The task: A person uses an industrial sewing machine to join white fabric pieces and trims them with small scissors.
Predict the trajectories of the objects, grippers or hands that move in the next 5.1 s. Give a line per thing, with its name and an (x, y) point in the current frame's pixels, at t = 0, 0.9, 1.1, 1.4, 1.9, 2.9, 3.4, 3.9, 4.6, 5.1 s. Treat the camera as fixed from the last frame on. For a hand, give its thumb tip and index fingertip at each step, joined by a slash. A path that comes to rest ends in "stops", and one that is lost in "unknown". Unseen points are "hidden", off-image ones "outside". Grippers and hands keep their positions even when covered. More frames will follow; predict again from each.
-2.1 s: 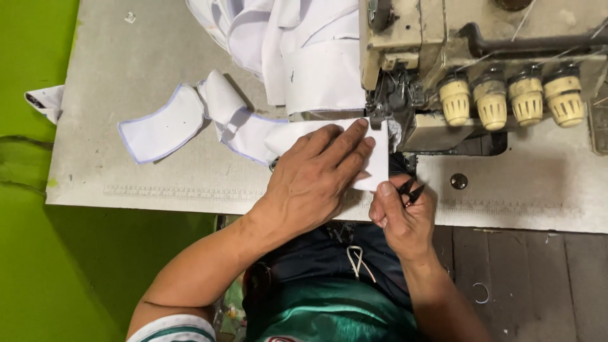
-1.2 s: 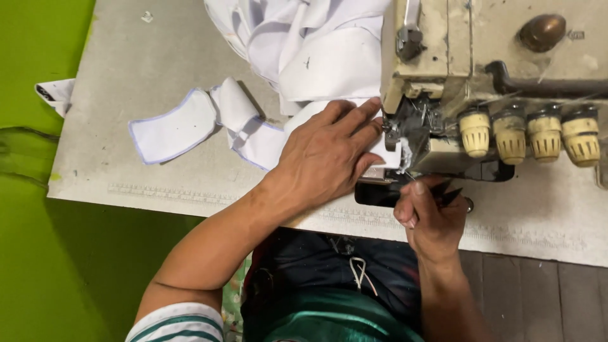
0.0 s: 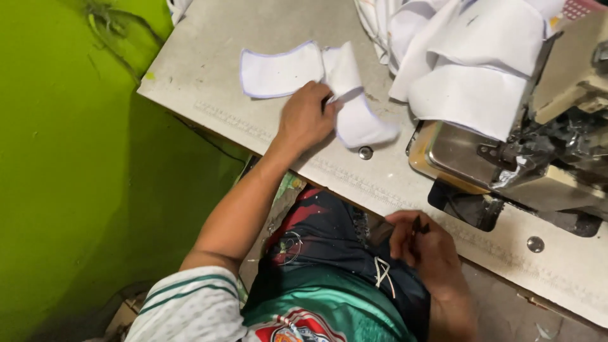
red-handled thread snips: (417, 229) (356, 125) (375, 65) (359, 152) (323, 175) (345, 165) (361, 140) (384, 125) (327, 150) (343, 151)
white fabric piece with blue edging: (363, 122) (345, 112) (217, 127) (236, 152) (260, 185) (276, 180) (268, 169) (248, 163) (247, 155) (270, 158)
white fabric piece with blue edging: (342, 69) (339, 55) (346, 49) (342, 90) (350, 119) (362, 129) (351, 116) (343, 100) (347, 104) (367, 110)
left hand: (336, 103)/(330, 103) (347, 83)/(348, 79) (316, 67)/(314, 72) (304, 146)/(300, 147) (298, 158)/(304, 155) (315, 155)/(325, 166) (310, 144)/(317, 152) (303, 134)/(298, 136) (299, 124)/(294, 129) (322, 130)/(317, 136)
right hand: (420, 226)/(389, 222) (326, 130)/(355, 91) (378, 76)/(374, 35) (369, 145)/(337, 166) (330, 159)/(303, 174) (351, 151)/(335, 171) (371, 129)/(353, 146) (396, 117)/(376, 135) (332, 134)/(313, 154) (351, 135)/(326, 155)

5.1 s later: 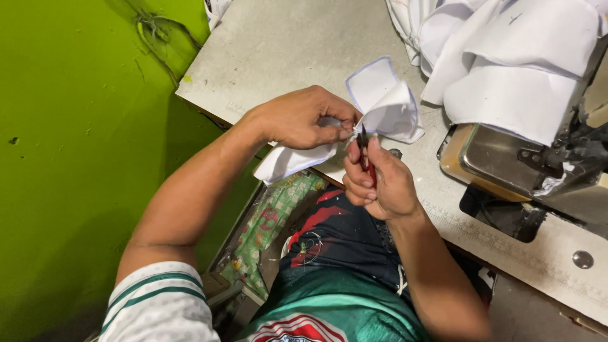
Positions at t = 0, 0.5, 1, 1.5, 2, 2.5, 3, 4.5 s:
red-handled thread snips: (366, 155) (392, 162) (403, 163) (388, 160) (385, 151) (401, 141) (431, 148) (547, 227)
white fabric piece with blue edging: (295, 160) (326, 165) (335, 173) (315, 167) (300, 159) (300, 136) (363, 168) (488, 215)
white fabric piece with blue edging: (391, 114) (406, 113) (411, 114) (395, 117) (385, 117) (355, 154) stops
left hand: (346, 134)/(340, 139) (382, 145)/(382, 144) (380, 149)/(378, 150) (356, 140)/(352, 140) (338, 130)/(335, 129) (339, 94)/(341, 90) (395, 125)/(396, 95) (530, 208)/(553, 214)
right hand: (374, 139)/(349, 158) (405, 148)/(377, 168) (416, 154)/(396, 176) (398, 151)/(381, 173) (394, 144)/(377, 164) (421, 133)/(388, 131) (402, 148)/(409, 138) (510, 220)/(505, 221)

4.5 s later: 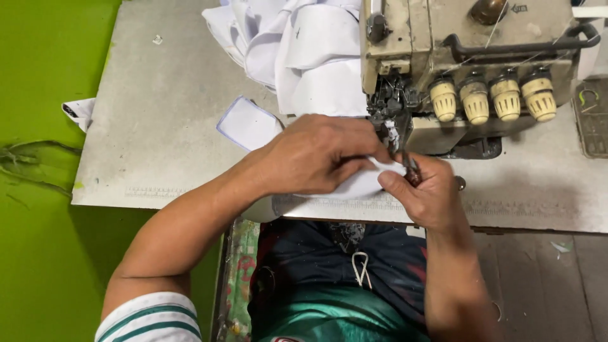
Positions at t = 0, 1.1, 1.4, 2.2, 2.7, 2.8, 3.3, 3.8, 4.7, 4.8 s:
red-handled thread snips: (410, 169) (393, 186) (403, 182) (409, 174) (410, 171) (411, 171) (423, 162) (421, 164) (394, 175) (394, 175)
white fabric piece with blue edging: (359, 182) (345, 164) (345, 154) (343, 153) (340, 146) (338, 147) (339, 132) stops
left hand: (373, 165)/(388, 162) (358, 169)/(368, 158) (369, 178)/(379, 152) (363, 159)/(374, 144) (359, 171)/(372, 153) (355, 171)/(370, 155) (351, 161)/(373, 147) (357, 170)/(367, 152) (349, 157)/(368, 144) (355, 156)/(367, 142)
right hand: (382, 177)/(384, 178) (363, 186)/(371, 195) (377, 178)/(379, 185) (384, 170)/(383, 177) (390, 167)/(386, 176) (389, 168)/(386, 175) (396, 160)/(391, 177) (390, 166)/(399, 148) (406, 142)/(384, 150) (411, 139)/(383, 149)

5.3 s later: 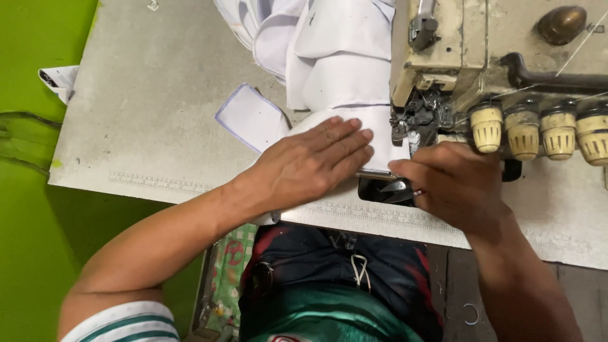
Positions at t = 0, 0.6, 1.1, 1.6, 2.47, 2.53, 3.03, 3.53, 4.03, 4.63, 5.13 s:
red-handled thread snips: (403, 192) (407, 198) (423, 199) (451, 200) (487, 232) (481, 235) (402, 227) (323, 219) (280, 181) (235, 167) (245, 166)
white fabric piece with blue edging: (350, 136) (350, 136) (351, 136) (346, 131) (317, 92) stops
white fabric piece with blue edging: (266, 217) (266, 217) (266, 217) (266, 217) (256, 186) (259, 185) (267, 190) (249, 186) (231, 181) (166, 190) (163, 197)
white fabric piece with blue edging: (252, 117) (252, 117) (252, 117) (252, 117) (252, 123) (252, 124) (254, 118) (220, 130) (184, 144) (188, 138) (193, 131)
left hand: (342, 165)/(373, 149) (356, 182)/(382, 167) (357, 180)/(391, 167) (349, 173)/(385, 162) (246, 85)/(260, 71) (229, 92)/(241, 80) (230, 83)/(234, 88) unknown
right hand: (424, 157)/(394, 169) (432, 167)/(393, 172) (423, 173)/(416, 171) (458, 184)/(443, 172) (461, 211)/(458, 212) (455, 218)/(450, 216) (407, 225)/(389, 225) (317, 204)/(300, 209) (282, 160)/(257, 177) (242, 142)/(213, 170) (251, 142)/(222, 171)

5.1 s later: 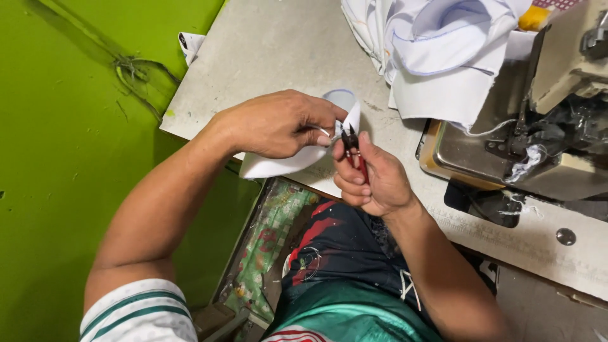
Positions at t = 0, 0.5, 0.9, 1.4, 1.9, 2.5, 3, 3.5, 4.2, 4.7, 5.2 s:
red-handled thread snips: (354, 152) (367, 148) (394, 134) (382, 142) (354, 153) (360, 148) (364, 143) (369, 137) (349, 133) (386, 125) (493, 211)
white fabric piece with blue edging: (283, 161) (297, 160) (301, 141) (290, 125) (308, 127) (310, 128) (309, 129) (294, 111) (280, 118) (325, 132) (461, 183)
white fabric piece with blue edging: (344, 106) (367, 104) (356, 145) stops
left hand: (335, 139)/(327, 144) (355, 143)/(342, 149) (345, 111)/(340, 118) (325, 93)/(321, 104) (337, 88)/(334, 99) (333, 87)/(335, 97) (340, 86)/(333, 96) (328, 74)/(326, 86) (321, 80)/(319, 92) (361, 110)/(369, 101) (507, 166)/(507, 166)
right hand: (366, 132)/(332, 152) (377, 133)/(355, 154) (403, 119)/(384, 137) (393, 126)/(371, 144) (361, 136)/(343, 154) (369, 131)/(350, 150) (372, 131)/(356, 149) (376, 122)/(360, 136) (351, 122)/(344, 137) (355, 138)/(366, 111) (465, 201)/(463, 204)

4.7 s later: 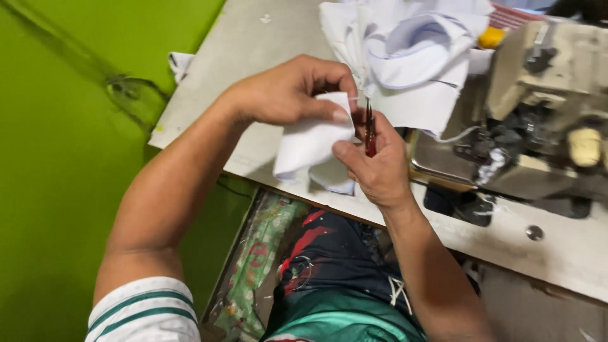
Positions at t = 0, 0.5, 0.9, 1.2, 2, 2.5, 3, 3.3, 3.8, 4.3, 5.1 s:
red-handled thread snips: (370, 131) (473, 209) (470, 209) (469, 213) (487, 211) (494, 202) (541, 239) (525, 278) (480, 172) (463, 145) (451, 147)
white fabric piece with blue edging: (313, 138) (442, 183) (444, 185) (438, 178) (439, 171) (450, 160) (457, 97) (442, 80) (405, 118) (403, 141) (399, 143)
pile of white fabric pieces: (407, 46) (407, 46) (407, 46) (407, 46) (407, 46) (407, 46) (404, 40) (395, 35) stops
left hand: (346, 117)/(353, 109) (480, 165)/(480, 164) (473, 162)/(485, 163) (443, 206)/(473, 180) (462, 181)/(476, 168) (472, 172)/(470, 154) (471, 109)/(470, 103) (467, 69)/(466, 40) (422, 83)/(416, 74) (422, 106)/(419, 94) (422, 116)/(420, 108)
right hand: (342, 143)/(352, 119) (446, 201)/(445, 204) (452, 198)/(449, 207) (452, 204)/(448, 216) (467, 208)/(456, 211) (477, 195)/(463, 202) (510, 226)/(521, 249) (543, 268)/(509, 252) (467, 179)/(478, 153) (455, 155)/(467, 131) (447, 148)/(449, 131)

